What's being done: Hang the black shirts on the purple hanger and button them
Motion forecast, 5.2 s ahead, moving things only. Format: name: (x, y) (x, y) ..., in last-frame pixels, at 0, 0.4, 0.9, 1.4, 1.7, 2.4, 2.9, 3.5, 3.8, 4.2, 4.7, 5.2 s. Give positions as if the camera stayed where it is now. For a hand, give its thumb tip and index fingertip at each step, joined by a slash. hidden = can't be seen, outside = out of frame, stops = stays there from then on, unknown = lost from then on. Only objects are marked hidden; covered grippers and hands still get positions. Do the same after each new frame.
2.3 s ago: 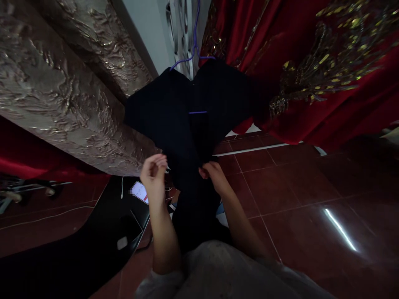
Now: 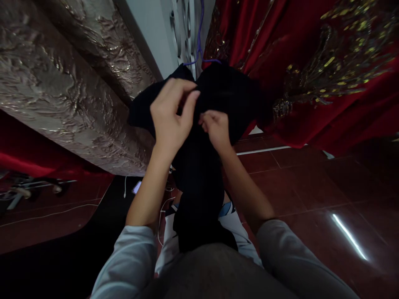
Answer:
black shirt: (197, 145) (203, 155) (199, 187) (196, 177) (199, 177) (192, 170) (192, 163) (199, 152) (200, 147) (200, 144) (204, 135) (192, 182)
purple wire hanger: (199, 62) (199, 62) (199, 62) (199, 62) (199, 62) (199, 62) (201, 74) (200, 70) (197, 66) (187, 63) (190, 50) (163, 92)
left hand: (193, 87)/(191, 89) (156, 121)/(157, 128) (203, 128)/(203, 127) (190, 119)/(190, 116) (188, 149)/(186, 152) (144, 138)/(141, 140) (146, 115)/(143, 122) (167, 87)/(165, 91) (159, 81)/(154, 81) (170, 81)/(168, 65) (156, 84)/(155, 82) (178, 109)/(176, 107)
right hand: (201, 114)/(201, 126) (187, 137)/(188, 147) (194, 150)/(198, 137) (204, 118)/(205, 125) (201, 116)/(204, 122) (202, 118)/(197, 106) (213, 107)/(224, 114) (260, 93)/(258, 88) (270, 78)/(268, 98) unknown

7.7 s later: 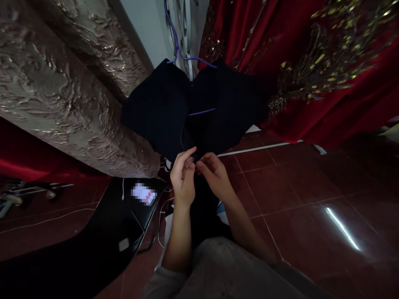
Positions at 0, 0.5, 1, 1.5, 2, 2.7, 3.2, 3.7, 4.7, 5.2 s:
black shirt: (195, 140) (192, 139) (193, 136) (197, 144) (201, 150) (195, 188) (193, 171) (191, 164) (195, 157) (199, 143)
purple wire hanger: (185, 63) (185, 63) (185, 63) (185, 63) (185, 63) (185, 63) (185, 63) (186, 78) (195, 73) (179, 59)
left hand: (193, 163)/(197, 151) (202, 165)/(202, 163) (208, 154)/(206, 155) (180, 82)/(177, 83) (162, 136)/(161, 139) (193, 133)/(193, 132) (160, 151)/(159, 149) (131, 125)/(132, 128) (155, 109)/(162, 81) (148, 80)/(147, 80)
right hand: (197, 164)/(199, 164) (200, 163)/(201, 169) (221, 56)/(209, 90) (193, 111)/(203, 122) (205, 142)/(207, 150) (188, 142)/(187, 141) (195, 116)/(185, 109) (217, 116)/(212, 111) (237, 102)/(238, 86) unknown

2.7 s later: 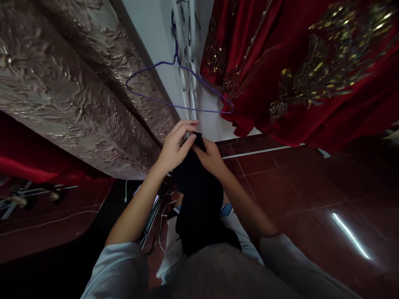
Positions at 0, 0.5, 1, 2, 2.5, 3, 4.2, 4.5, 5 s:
black shirt: (198, 189) (195, 173) (194, 166) (198, 159) (202, 145) (198, 138) (184, 193) (182, 194) (195, 152)
purple wire hanger: (178, 81) (178, 81) (190, 84) (198, 79) (183, 67) (180, 69) (164, 152) (165, 149) (217, 72)
left hand: (196, 136)/(196, 135) (163, 153)/(162, 151) (136, 128)/(136, 131) (160, 113)/(167, 87) (154, 86)/(153, 85) (146, 81)/(142, 97) (199, 141)/(187, 143) (171, 142)/(174, 106) (137, 127)/(136, 107)
right hand: (191, 145)/(190, 143) (198, 119)/(188, 113) (219, 119)/(214, 115) (239, 106)/(240, 91) unknown

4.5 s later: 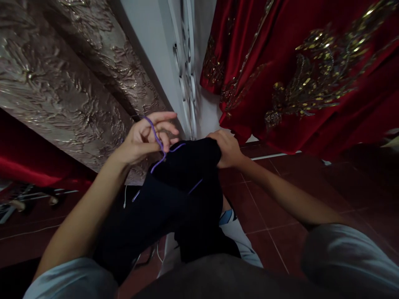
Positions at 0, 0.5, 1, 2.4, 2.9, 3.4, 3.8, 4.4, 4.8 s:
black shirt: (181, 199) (194, 159) (195, 149) (196, 148) (196, 148) (193, 142) (197, 155) (200, 164) (200, 164)
purple wire hanger: (166, 156) (214, 88) (195, 79) (196, 88) stops
left hand: (171, 150)/(175, 116) (140, 135)/(141, 117) (194, 160)/(190, 143) (200, 176)/(201, 175) (198, 175)/(195, 176) (208, 154)/(206, 145) (195, 117)/(195, 114) (145, 124)/(145, 125) (145, 116)/(146, 116)
right hand: (211, 157)/(206, 139) (238, 130)/(250, 107) (242, 115)/(244, 84) (201, 173)/(205, 177) (195, 155)/(195, 162) (204, 103)/(205, 116) (200, 129)/(204, 136) (188, 156)/(194, 160) (188, 156)/(194, 159)

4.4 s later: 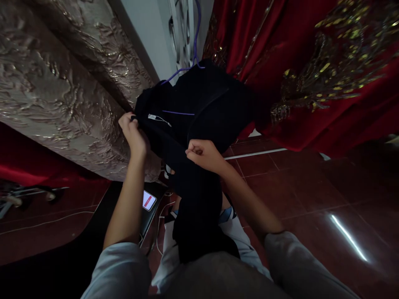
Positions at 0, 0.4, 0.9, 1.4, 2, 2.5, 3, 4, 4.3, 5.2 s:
black shirt: (199, 162) (199, 162) (201, 166) (200, 174) (197, 189) (198, 186) (192, 171) (191, 169) (196, 161) (199, 148)
purple wire hanger: (191, 71) (191, 71) (191, 71) (191, 71) (191, 71) (191, 71) (191, 71) (200, 83) (197, 77) (192, 67)
left hand: (138, 118)/(139, 119) (139, 110)/(140, 109) (179, 142)/(176, 142) (196, 150)/(194, 154) (176, 128)/(192, 132) (176, 144)/(182, 153) (152, 147)/(148, 146) (157, 97)/(162, 94) (157, 86)/(163, 85) (152, 79)/(144, 101)
right hand: (186, 154)/(193, 158) (186, 154)/(193, 157) (204, 149)/(210, 154) (209, 128)/(229, 104) (179, 174)/(177, 163) (197, 139)/(209, 141) (204, 108)/(204, 111) (204, 124)/(208, 131) (261, 114)/(277, 84) (252, 91)/(240, 96)

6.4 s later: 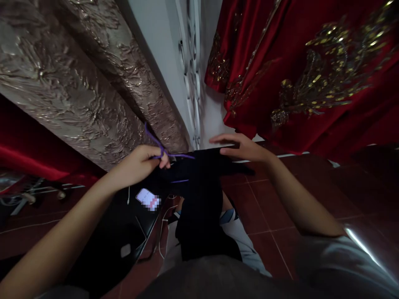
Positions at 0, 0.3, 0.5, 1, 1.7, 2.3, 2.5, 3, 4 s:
black shirt: (198, 195) (201, 173) (201, 167) (199, 147) (201, 152) (201, 152) (202, 152) (202, 152) (200, 156)
purple wire hanger: (167, 156) (160, 120) (164, 112) (185, 73) (192, 82) stops
left hand: (161, 162)/(162, 169) (159, 131)/(158, 132) (152, 116)/(146, 108) (183, 145)/(185, 126) (198, 168)/(202, 167) (200, 177)/(197, 171) (202, 177)/(202, 175) (200, 176)/(202, 172) (176, 102)/(173, 103)

